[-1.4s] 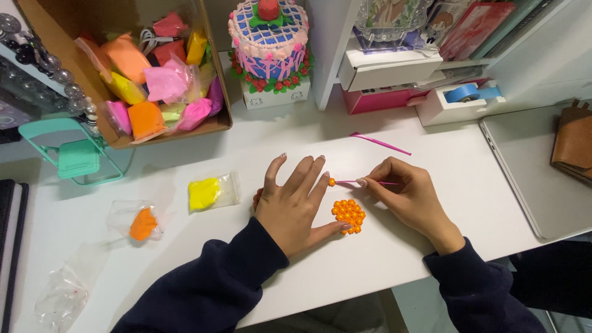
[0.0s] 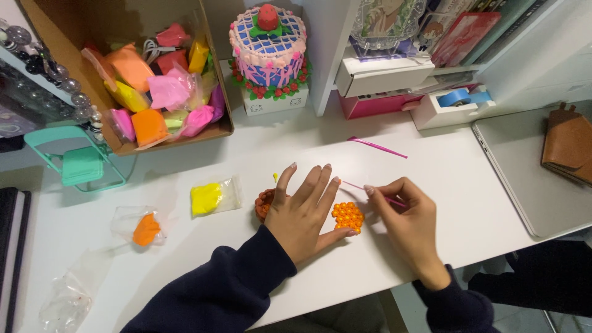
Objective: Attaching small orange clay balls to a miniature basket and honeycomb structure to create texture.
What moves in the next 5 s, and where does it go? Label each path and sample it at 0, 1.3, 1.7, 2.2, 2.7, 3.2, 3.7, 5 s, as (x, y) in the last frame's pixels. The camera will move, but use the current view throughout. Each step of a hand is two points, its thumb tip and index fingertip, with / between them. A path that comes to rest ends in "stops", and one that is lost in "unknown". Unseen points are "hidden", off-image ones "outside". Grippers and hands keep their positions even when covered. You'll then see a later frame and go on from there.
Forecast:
pink sculpting tool: (374, 193) (372, 176) (377, 197) (374, 199) (377, 178) stops
left hand: (357, 232)/(336, 177) (360, 231)/(329, 175) (362, 226)/(326, 168) (364, 233)/(339, 179) (364, 233)/(332, 180) stops
right hand: (369, 193)/(375, 200) (366, 176)/(375, 179) (371, 193)/(377, 203) (367, 192)/(375, 205) (371, 179)/(379, 182) stops

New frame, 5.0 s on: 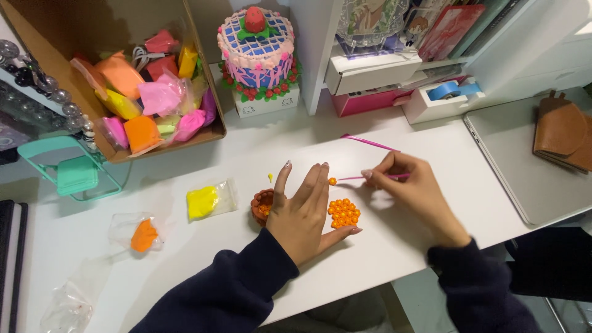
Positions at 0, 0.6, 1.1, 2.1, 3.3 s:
pink sculpting tool: (372, 177) (367, 166) (366, 166) (364, 188) (368, 171)
right hand: (366, 174)/(371, 180) (357, 164)/(371, 171) (355, 163)/(372, 170) (355, 179)/(365, 196) (360, 165)/(370, 175)

